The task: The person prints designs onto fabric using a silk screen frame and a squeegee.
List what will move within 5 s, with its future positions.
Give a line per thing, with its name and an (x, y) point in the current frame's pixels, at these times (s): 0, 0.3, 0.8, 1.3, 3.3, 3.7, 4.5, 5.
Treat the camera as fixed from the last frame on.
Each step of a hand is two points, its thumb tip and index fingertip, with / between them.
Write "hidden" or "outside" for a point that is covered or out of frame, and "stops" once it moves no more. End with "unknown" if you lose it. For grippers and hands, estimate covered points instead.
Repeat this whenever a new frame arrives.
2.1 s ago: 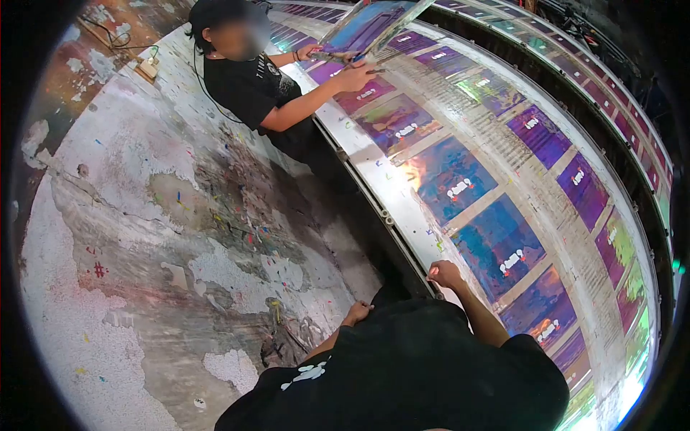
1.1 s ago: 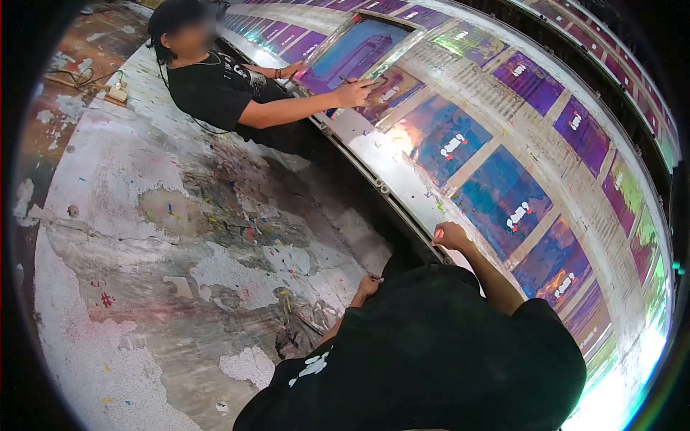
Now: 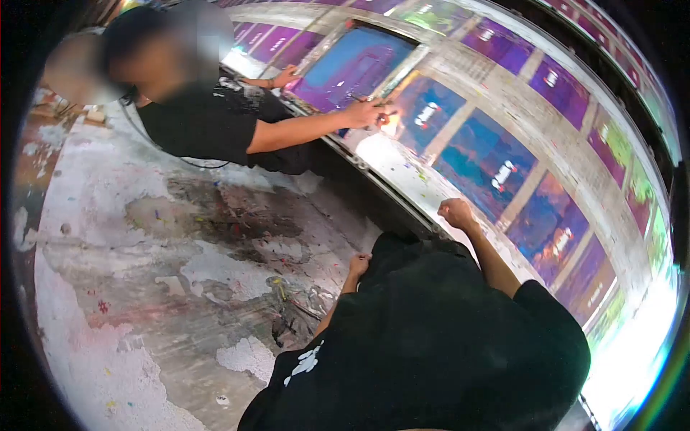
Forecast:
left hand: (371, 254)/(367, 256) (378, 263)/(374, 265) (332, 117)/(337, 108) (379, 165)/(381, 173) (433, 164)/(443, 158) (421, 156)/(433, 160) (395, 277)/(396, 284) (438, 331)/(440, 335)
right hand: (440, 212)/(441, 212) (473, 233)/(473, 233) (509, 271)/(511, 270) (520, 283)/(522, 283) (527, 293)/(534, 285) (527, 291)/(532, 282) (519, 281)/(519, 275) (542, 304)/(542, 301)

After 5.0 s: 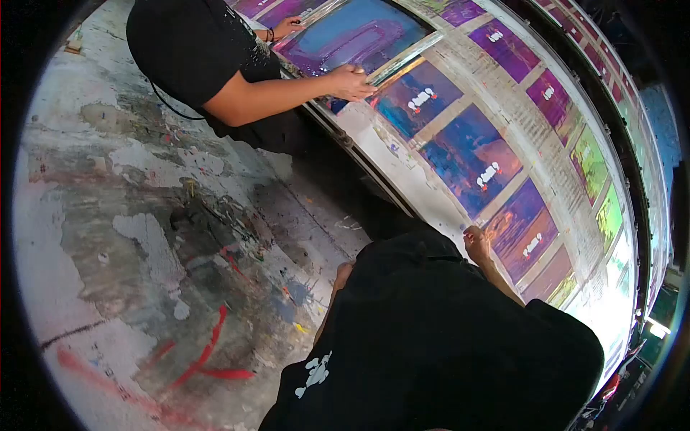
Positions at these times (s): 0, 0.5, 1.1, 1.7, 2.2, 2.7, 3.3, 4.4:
left hand: (350, 258)/(353, 264) (356, 279)/(357, 283) (403, 296)/(398, 297) (417, 319)/(413, 320) (417, 324)/(414, 324) (424, 327)/(421, 326) (442, 338)/(435, 334) (459, 368)/(457, 369)
right hand: (466, 236)/(466, 233) (465, 241)/(464, 238) (493, 295)/(494, 292) (509, 310)/(511, 304) (507, 310)/(510, 306) (507, 312)/(510, 307) (507, 324)/(509, 317) (545, 355)/(547, 351)

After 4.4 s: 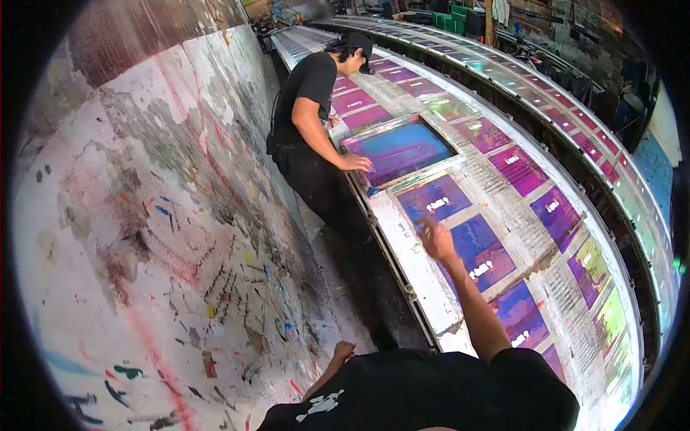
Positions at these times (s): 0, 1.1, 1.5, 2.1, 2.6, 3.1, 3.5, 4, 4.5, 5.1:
left hand: (356, 343)/(354, 346) (371, 366)/(369, 363) (332, 304)/(332, 309) (341, 245)/(335, 251) (336, 266)/(329, 267) (345, 267)/(341, 269) (313, 243)/(313, 247) (333, 176)/(330, 178) (365, 131)/(362, 124) (365, 133)/(362, 132)
right hand: (418, 234)/(418, 223) (406, 332)/(412, 334) (384, 273)/(383, 272) (390, 273)/(387, 276) (362, 264)/(361, 262) (374, 267)/(376, 265) (375, 226)/(378, 223) (371, 169)/(372, 169) (397, 180)/(402, 185) (358, 159)/(369, 153)

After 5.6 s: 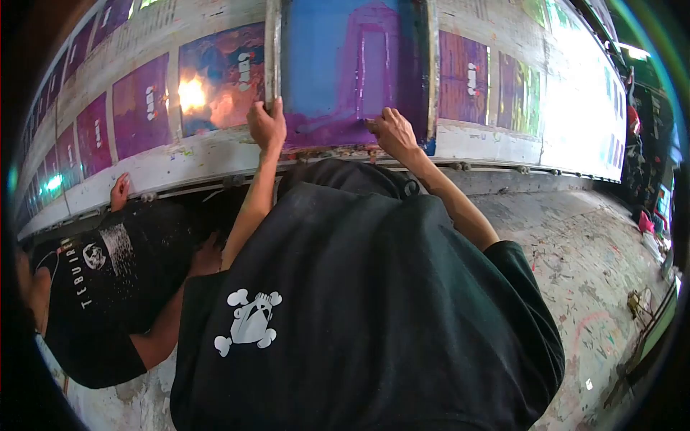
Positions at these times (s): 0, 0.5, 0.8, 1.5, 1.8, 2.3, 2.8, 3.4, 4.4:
small wooden squeegee: (377, 125) (420, 106) (484, 107) (531, 133) (516, 116) (491, 120) (486, 127) (464, 100) (545, 128)
left hand: (280, 98)/(265, 105) (283, 90)/(264, 97) (339, 88)/(322, 90) (426, 89)/(404, 82) (423, 91)/(411, 96) (393, 88)/(376, 91) (396, 89)/(381, 93) (405, 79)/(384, 73) (493, 93)/(485, 96)
right hand: (376, 129)/(376, 126) (415, 105)/(419, 100) (485, 110)/(482, 102) (536, 135)/(534, 127) (516, 115)/(514, 112) (492, 116)/(493, 111) (483, 128)/(482, 122) (462, 100)/(461, 99) (545, 127)/(543, 122)

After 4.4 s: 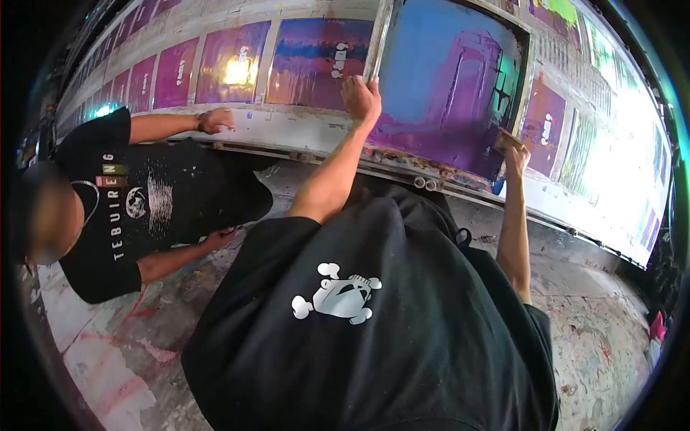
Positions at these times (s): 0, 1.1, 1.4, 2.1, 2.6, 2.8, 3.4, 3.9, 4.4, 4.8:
small wooden squeegee: (507, 141) (473, 63) (462, 106) (570, 143) (568, 168) (567, 167) (554, 104) (570, 165) (610, 192) (602, 200)
left hand: (376, 78)/(363, 82) (371, 73)/(354, 73) (374, 71)/(352, 66) (459, 85)/(444, 87) (490, 102)/(478, 100) (490, 102)/(478, 100) (493, 102)/(477, 96) (486, 100)/(472, 97) (571, 148)/(563, 146) (562, 145)/(555, 142)
right hand: (504, 139)/(505, 132) (469, 71)/(463, 66) (457, 105)/(459, 106) (567, 140)/(568, 134) (565, 167)/(565, 162) (563, 168)/(564, 161) (553, 104)/(551, 106) (568, 161)/(568, 159) (606, 193)/(607, 188) (600, 198)/(602, 193)

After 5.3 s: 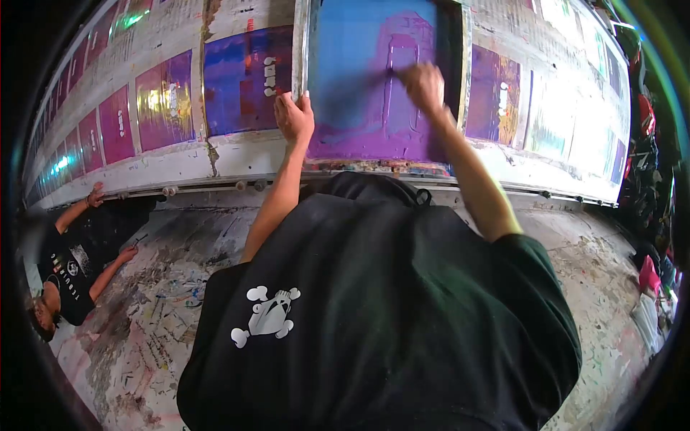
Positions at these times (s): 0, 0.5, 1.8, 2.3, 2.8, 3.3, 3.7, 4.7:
small wooden squeegee: (408, 73) (409, 131) (535, 148) (515, 79) (536, 140) (572, 130) (573, 152) (563, 96)
left hand: (307, 92)/(292, 96) (308, 85)/(288, 86) (440, 94)/(426, 94) (445, 94)/(429, 94) (444, 98)/(427, 99) (504, 100)/(484, 92) (527, 114)/(515, 110) (520, 112)/(510, 108)
right hand: (407, 78)/(402, 76) (412, 132)/(413, 128) (531, 149)/(529, 143) (515, 74)/(512, 74) (532, 142)/(531, 135) (570, 129)/(566, 123) (571, 153)/(569, 146) (563, 94)/(560, 93)

